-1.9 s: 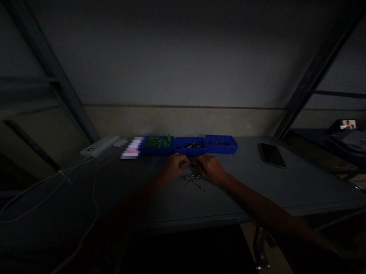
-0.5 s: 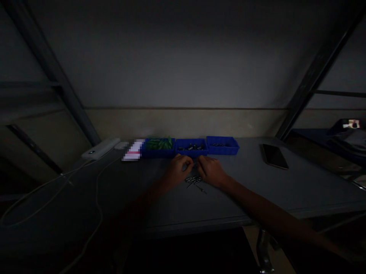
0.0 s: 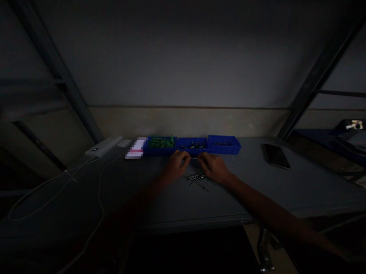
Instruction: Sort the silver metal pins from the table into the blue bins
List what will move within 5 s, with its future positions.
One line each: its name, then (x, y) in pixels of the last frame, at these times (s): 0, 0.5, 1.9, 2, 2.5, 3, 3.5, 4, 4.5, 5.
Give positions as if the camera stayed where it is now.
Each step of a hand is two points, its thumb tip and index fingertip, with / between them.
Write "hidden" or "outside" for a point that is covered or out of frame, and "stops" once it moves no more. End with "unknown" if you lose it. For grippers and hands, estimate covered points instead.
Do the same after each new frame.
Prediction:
left hand: (190, 158)/(190, 161) (192, 158)/(192, 160) (191, 158)/(191, 159) (191, 158)/(191, 160) (190, 157)/(189, 159) (193, 166)/(194, 162) (190, 162)/(190, 164) (189, 159)/(189, 162) (191, 161)/(191, 160) (192, 159)/(192, 158)
right hand: (199, 161)/(198, 160) (200, 159)/(200, 161) (201, 159)/(198, 158) (200, 161)/(197, 158) (200, 161)/(197, 158) (226, 138)/(229, 136) (198, 165)/(197, 162) (200, 162)/(198, 161) (200, 159)/(199, 160) (200, 158)/(199, 159)

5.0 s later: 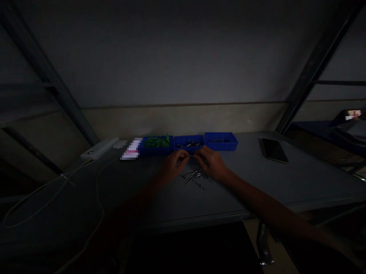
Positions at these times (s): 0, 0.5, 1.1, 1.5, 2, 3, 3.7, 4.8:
left hand: (188, 159)/(188, 158) (187, 158)/(188, 157) (187, 158)/(187, 157) (186, 157)/(186, 160) (188, 159)/(188, 161) (194, 164)/(195, 160) (189, 162)/(190, 163) (189, 159)/(190, 163)
right hand: (195, 157)/(194, 158) (196, 157)/(195, 158) (195, 158)/(194, 159) (194, 158)/(193, 158) (195, 158)/(193, 157) (216, 139)/(220, 146) (197, 164)/(196, 162) (197, 159)/(196, 159)

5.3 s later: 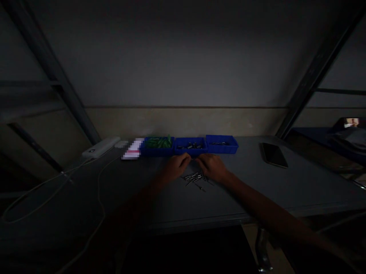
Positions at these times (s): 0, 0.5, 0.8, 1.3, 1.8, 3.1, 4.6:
left hand: (191, 160)/(191, 164) (191, 160)/(190, 166) (191, 160)/(190, 166) (192, 160)/(191, 165) (188, 175)/(186, 175) (189, 163)/(190, 164) (191, 163)/(190, 160)
right hand: (196, 162)/(198, 164) (197, 161)/(199, 164) (196, 163)/(197, 163) (197, 162)/(199, 165) (221, 140)/(226, 142) (197, 164)/(198, 166) (198, 161)/(197, 164)

